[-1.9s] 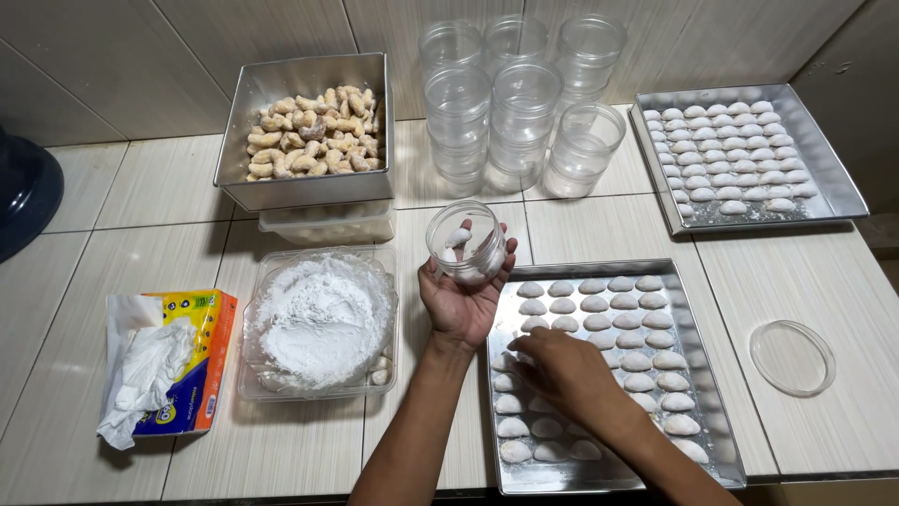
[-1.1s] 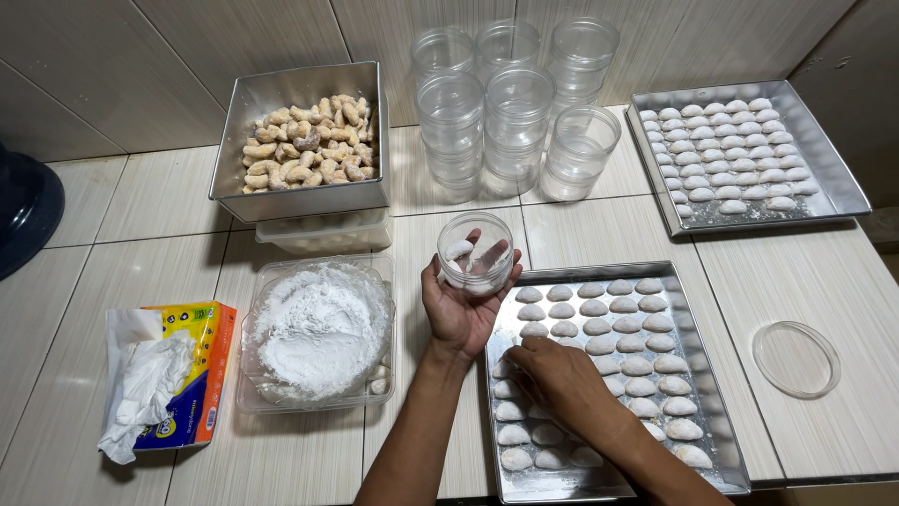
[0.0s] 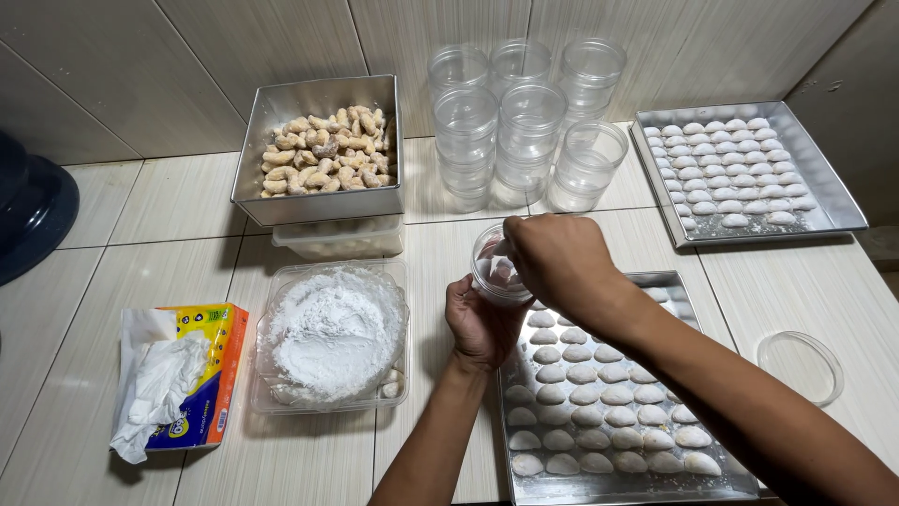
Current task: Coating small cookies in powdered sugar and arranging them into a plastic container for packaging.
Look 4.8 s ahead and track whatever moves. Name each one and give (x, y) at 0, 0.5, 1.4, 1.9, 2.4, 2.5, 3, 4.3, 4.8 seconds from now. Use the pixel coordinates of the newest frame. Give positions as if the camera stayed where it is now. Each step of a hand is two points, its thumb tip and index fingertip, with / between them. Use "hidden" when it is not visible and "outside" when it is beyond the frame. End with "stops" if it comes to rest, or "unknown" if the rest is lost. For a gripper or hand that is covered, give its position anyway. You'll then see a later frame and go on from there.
clear plastic jar: (503, 266) (502, 266) (490, 260) (475, 257) (485, 256) (485, 257) (486, 254) (498, 264) (499, 264)
left hand: (468, 275)/(493, 251) (469, 281)/(500, 257) (443, 262)/(479, 240) (435, 261)/(474, 232) (448, 261)/(485, 230) (443, 260)/(485, 230) (453, 259)/(482, 229) (462, 261)/(503, 245) (462, 261)/(499, 239)
right hand: (526, 249)/(520, 240) (514, 254)/(516, 254) (537, 267)/(534, 249) (534, 387)/(531, 375) (534, 395)/(529, 388) (538, 396)/(531, 389) (536, 396)/(534, 390) (509, 254)/(507, 247) (503, 255)/(499, 245)

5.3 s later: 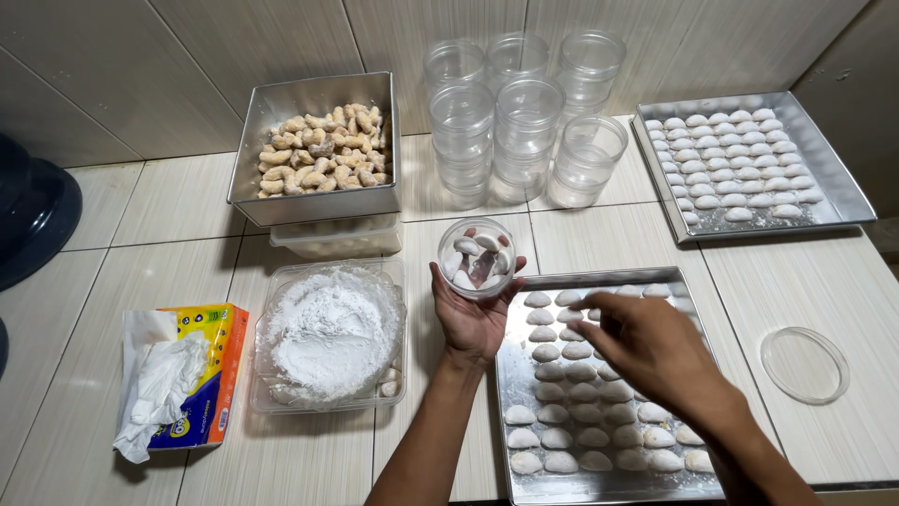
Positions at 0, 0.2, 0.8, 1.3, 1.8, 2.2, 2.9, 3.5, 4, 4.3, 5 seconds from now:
clear plastic jar: (476, 259) (478, 258) (489, 258) (488, 259) (494, 255) (513, 266) (508, 269) (471, 264) (474, 256) (482, 255) (483, 255)
sugar-coated crescent cookie: (518, 415) (518, 415) (518, 415) (515, 409) (527, 394) (537, 273) hidden hidden hidden hidden hidden
left hand: (429, 261)/(475, 237) (439, 264)/(477, 233) (450, 256)/(490, 232) (446, 257)/(493, 233) (454, 262)/(482, 232) (477, 279)/(511, 245) (487, 276)/(507, 247) (430, 264)/(491, 238) (432, 261)/(476, 238) (442, 264)/(475, 238) (442, 263)/(484, 237)
right hand: (582, 329)/(577, 314) (584, 367)/(609, 376) (524, 413)/(528, 410) (532, 410)/(529, 408) (542, 400)/(537, 386) (544, 291)/(545, 278) (513, 277)/(516, 269) (573, 297)/(567, 299) (534, 435)/(526, 417) (536, 437)/(534, 432) (531, 430)/(531, 424)

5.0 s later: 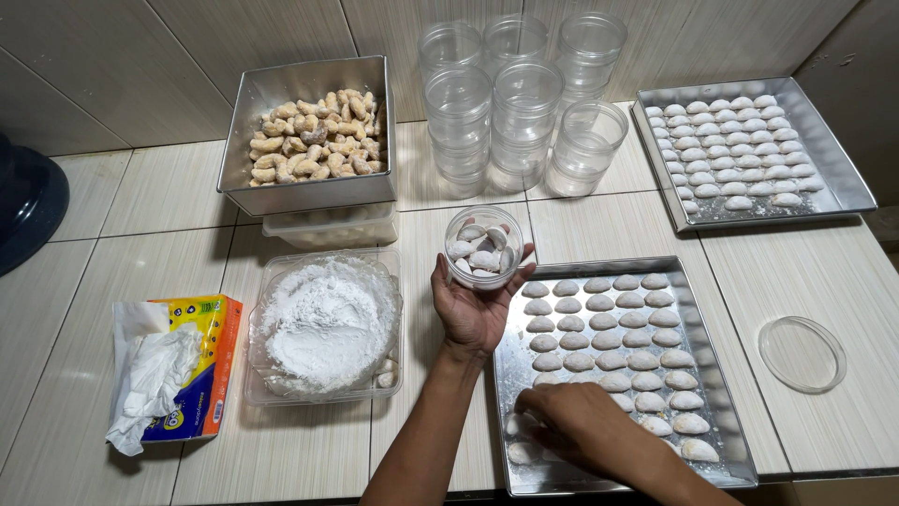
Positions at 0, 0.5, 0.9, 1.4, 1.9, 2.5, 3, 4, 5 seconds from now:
clear plastic jar: (483, 247) (504, 253) (502, 255) (500, 256) (489, 252) (492, 253) (495, 254) (515, 269) (494, 260)
sugar-coated crescent cookie: (517, 426) (530, 258) (500, 245) hidden hidden hidden hidden hidden hidden
sugar-coated crescent cookie: (521, 453) (521, 453) (521, 453) (521, 453) (521, 453) (521, 453) (529, 446) (510, 270) hidden
left hand: (441, 256)/(483, 229) (460, 257)/(498, 233) (462, 257)/(497, 228) (461, 260)/(494, 234) (449, 259)/(484, 228) (450, 257)/(492, 231) (452, 257)/(494, 231) (481, 259)/(517, 243) (446, 256)/(497, 231)
right hand: (531, 424)/(531, 418) (541, 274)/(542, 260) (512, 251)/(517, 239) (518, 253)/(518, 240) (595, 362)/(604, 363) (542, 446)/(542, 449) (535, 452)/(536, 445) (524, 255)/(520, 246) (601, 337)/(598, 323)

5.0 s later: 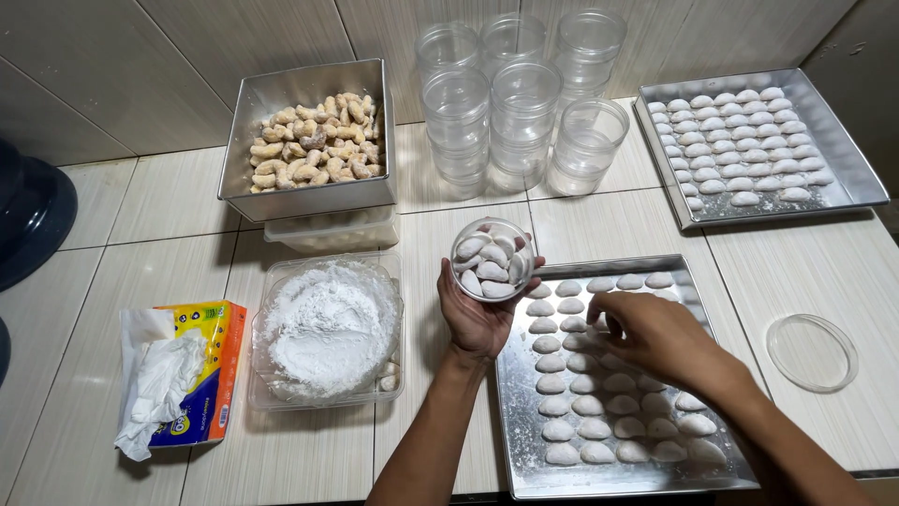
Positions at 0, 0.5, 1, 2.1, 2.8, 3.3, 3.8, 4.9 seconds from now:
sugar-coated crescent cookie: (538, 291) (538, 291) (534, 291) (509, 245) hidden hidden hidden hidden
left hand: (443, 259)/(494, 232) (438, 257)/(491, 224) (436, 258)/(480, 223) (458, 265)/(485, 234) (465, 262)/(493, 232) (450, 268)/(483, 235) (442, 255)/(481, 231) (440, 257)/(481, 230)
right hand: (601, 337)/(598, 323) (550, 293)/(544, 282) (550, 291)/(545, 282) (532, 259)/(527, 239) (511, 247)/(504, 235) (561, 299)/(555, 305) (579, 342)/(577, 328) (550, 311)/(538, 300)

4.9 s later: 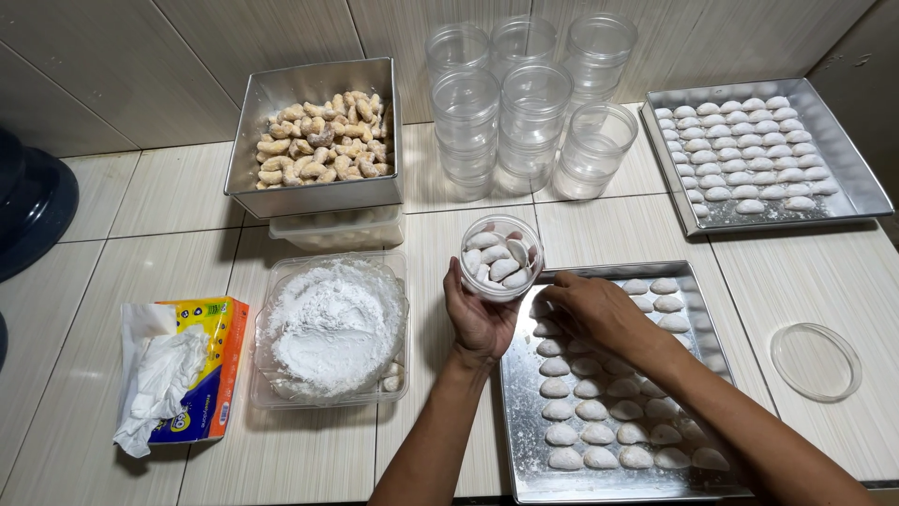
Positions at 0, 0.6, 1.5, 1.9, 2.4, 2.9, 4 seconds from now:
sugar-coated crescent cookie: (541, 308) (587, 249) (528, 245) (527, 249) hidden hidden hidden
left hand: (450, 256)/(492, 230) (452, 260)/(492, 231) (475, 264)/(494, 228) (472, 264)/(499, 233) (457, 270)/(491, 246) (458, 265)/(500, 240) (454, 263)/(500, 238)
right hand: (557, 313)/(545, 303) (593, 266)/(583, 249) (527, 248)/(529, 237) (531, 251)/(528, 234) (578, 294)/(572, 289) (605, 350)/(610, 342) (551, 334)/(548, 324)

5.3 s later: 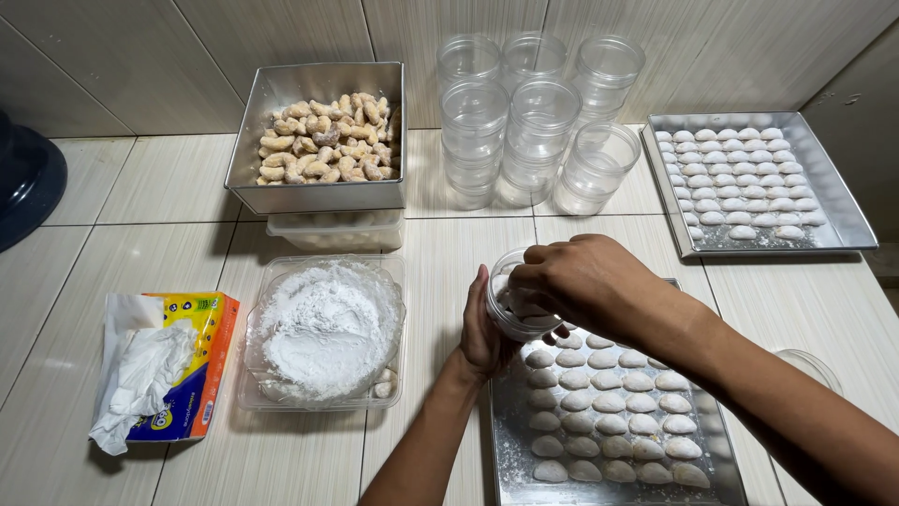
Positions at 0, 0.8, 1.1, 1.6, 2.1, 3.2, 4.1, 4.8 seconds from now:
clear plastic jar: (524, 295) (513, 275) (513, 275) (520, 288) (533, 308) (542, 318) (543, 314) (526, 290)
sugar-coated crescent cookie: (539, 358) (539, 358) (538, 356) (586, 290) (524, 308) hidden hidden hidden
left hand: (482, 269)/(537, 275) (462, 257)/(524, 256) (454, 255)/(530, 254) (468, 257)/(529, 290) (494, 260)/(544, 291) (506, 270)/(569, 292) (508, 276)/(558, 279) (481, 269)/(536, 284)
right hand: (534, 294)/(534, 293) (558, 363)/(548, 349) (555, 369)/(542, 349) (597, 308)/(586, 288) (537, 305)/(538, 299) (541, 311)/(536, 309) (546, 306)/(540, 294) (623, 314)/(616, 298)

